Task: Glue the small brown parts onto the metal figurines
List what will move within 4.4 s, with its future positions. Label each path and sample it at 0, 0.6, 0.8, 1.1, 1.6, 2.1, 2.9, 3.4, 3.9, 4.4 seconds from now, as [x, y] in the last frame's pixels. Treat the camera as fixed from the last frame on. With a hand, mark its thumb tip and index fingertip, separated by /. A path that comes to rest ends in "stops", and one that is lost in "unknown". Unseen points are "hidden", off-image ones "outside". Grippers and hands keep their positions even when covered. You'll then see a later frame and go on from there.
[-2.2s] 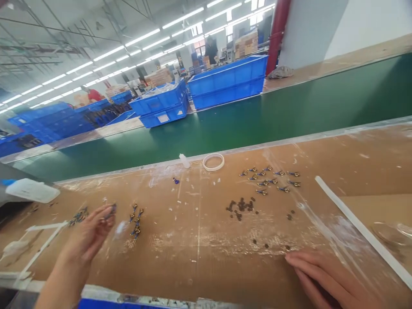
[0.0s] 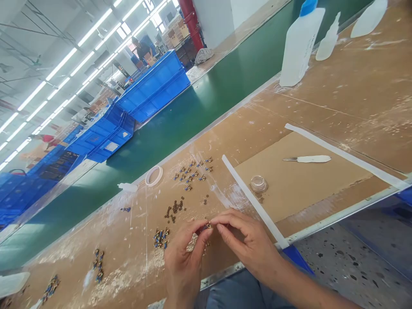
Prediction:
blue and gold metal figurine: [208, 225] [221, 193] [238, 182] [247, 176] [251, 173] [252, 173] [199, 233] stops
left hand: [207, 231]/[205, 223] [221, 196]/[214, 193] [237, 185]/[231, 184] [247, 179]/[243, 181] [251, 176]/[248, 178] [251, 175]/[248, 178] [198, 237]/[195, 238] [196, 235]/[196, 237] [196, 240]/[198, 238] [196, 240]/[197, 237]
right hand: [221, 225]/[208, 224] [232, 221]/[220, 220] [231, 221]/[223, 223] [234, 221]/[231, 228] [233, 222]/[228, 226] [233, 222]/[228, 226] [233, 224]/[223, 222] [221, 241]/[214, 244] [216, 248]/[211, 246] [216, 252]/[213, 252]

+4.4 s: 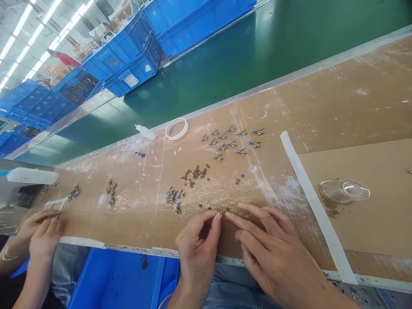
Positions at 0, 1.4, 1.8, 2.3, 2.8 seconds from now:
blue and gold metal figurine: [222, 214] [227, 204] [227, 204] [229, 202] [230, 200]
left hand: [217, 217]/[219, 214] [224, 209]/[220, 207] [225, 210]/[221, 207] [224, 208]/[224, 207] [227, 206]/[225, 207]
right hand: [243, 240]/[236, 237] [247, 233]/[241, 224] [246, 233]/[240, 222] [247, 234]/[241, 221] [253, 229]/[246, 223]

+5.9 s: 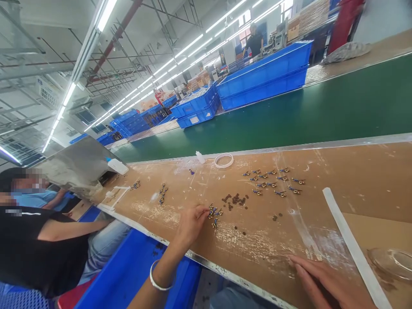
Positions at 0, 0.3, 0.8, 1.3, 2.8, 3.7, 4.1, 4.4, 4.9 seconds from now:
blue and gold metal figurine: hidden hidden [208, 217] [282, 228] outside [266, 231] [252, 230] [257, 228] [258, 228]
left hand: [207, 212]/[211, 212] [208, 221]/[211, 218] [208, 221]/[211, 218] [277, 232]/[277, 228] [401, 239]/[399, 241] [246, 230]/[239, 226] [239, 233]/[235, 230] [243, 229]/[241, 227] [244, 228]/[242, 228]

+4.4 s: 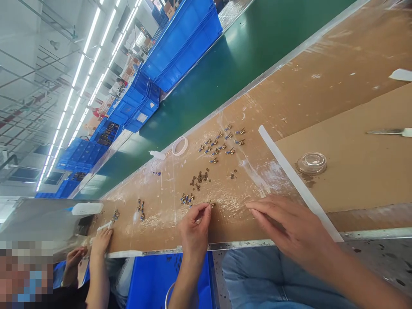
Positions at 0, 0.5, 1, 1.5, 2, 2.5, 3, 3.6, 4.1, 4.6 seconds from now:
blue and gold metal figurine: [212, 204] [211, 204] [213, 204] [214, 204] [218, 203] [237, 217] [237, 213] [243, 124] [246, 121] [246, 121]
small brown disc: [214, 204] [213, 204] [213, 204] [215, 204] [219, 202] [238, 216] [238, 211] hidden hidden hidden
left hand: [210, 208]/[210, 206] [210, 206]/[211, 206] [212, 206]/[213, 207] [212, 204]/[213, 206] [215, 207]/[216, 205] [233, 225]/[232, 219] [231, 217]/[232, 215] [243, 122]/[243, 125] [194, 157]/[196, 159] [181, 203]/[184, 199]
right hand: [257, 212]/[247, 207] [257, 211]/[247, 206] [258, 210]/[247, 205] [257, 209]/[248, 206] [257, 207]/[247, 205] [251, 221]/[244, 219] [252, 217]/[244, 214] [263, 201]/[253, 200] [262, 208]/[253, 200] [255, 219]/[248, 207]

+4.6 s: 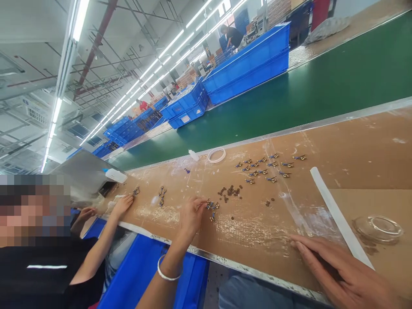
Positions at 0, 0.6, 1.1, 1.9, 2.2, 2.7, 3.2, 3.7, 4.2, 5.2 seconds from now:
blue and gold metal figurine: hidden [208, 201] [208, 200] [280, 233] [304, 237] [298, 228] [305, 229] [302, 221] [357, 207] [385, 205]
left hand: [205, 204]/[209, 202] [206, 204]/[207, 202] [205, 202]/[207, 200] [278, 227]/[269, 221] [303, 233]/[293, 228] [301, 227]/[288, 213] [309, 233]/[296, 224] [303, 222]/[293, 216] [357, 208]/[340, 201] [388, 207]/[371, 206]
right hand: [303, 252]/[292, 238] [303, 251]/[293, 236] [305, 252]/[294, 238] [304, 245]/[297, 234] [306, 242]/[300, 242] [311, 237]/[303, 238] [315, 237]/[305, 231] [319, 238]/[304, 231] [318, 236]/[306, 233] [322, 235]/[324, 248]

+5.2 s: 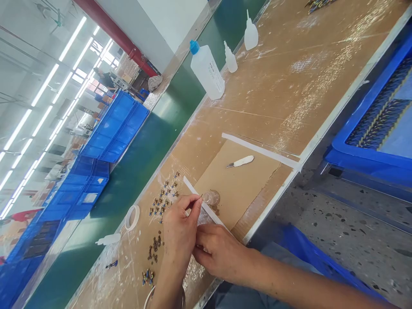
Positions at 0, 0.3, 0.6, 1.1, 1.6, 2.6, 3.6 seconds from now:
blue and gold metal figurine: [202, 197] [191, 208] [166, 255] [162, 289] [165, 281] [172, 280] [167, 252]
small brown disc: hidden hidden hidden [166, 280] [167, 280] [173, 279] [168, 250]
left hand: [200, 200]/[200, 201] [188, 213]/[188, 211] [162, 260]/[162, 257] [159, 291]/[162, 289] [162, 282]/[166, 282] [167, 282]/[170, 280] [162, 252]/[167, 250]
right hand: [194, 247]/[199, 255] [193, 245]/[188, 252] [192, 248]/[187, 256] [191, 258]/[186, 261] [192, 257]/[187, 259] [190, 263]/[184, 267] [188, 265]/[179, 263]

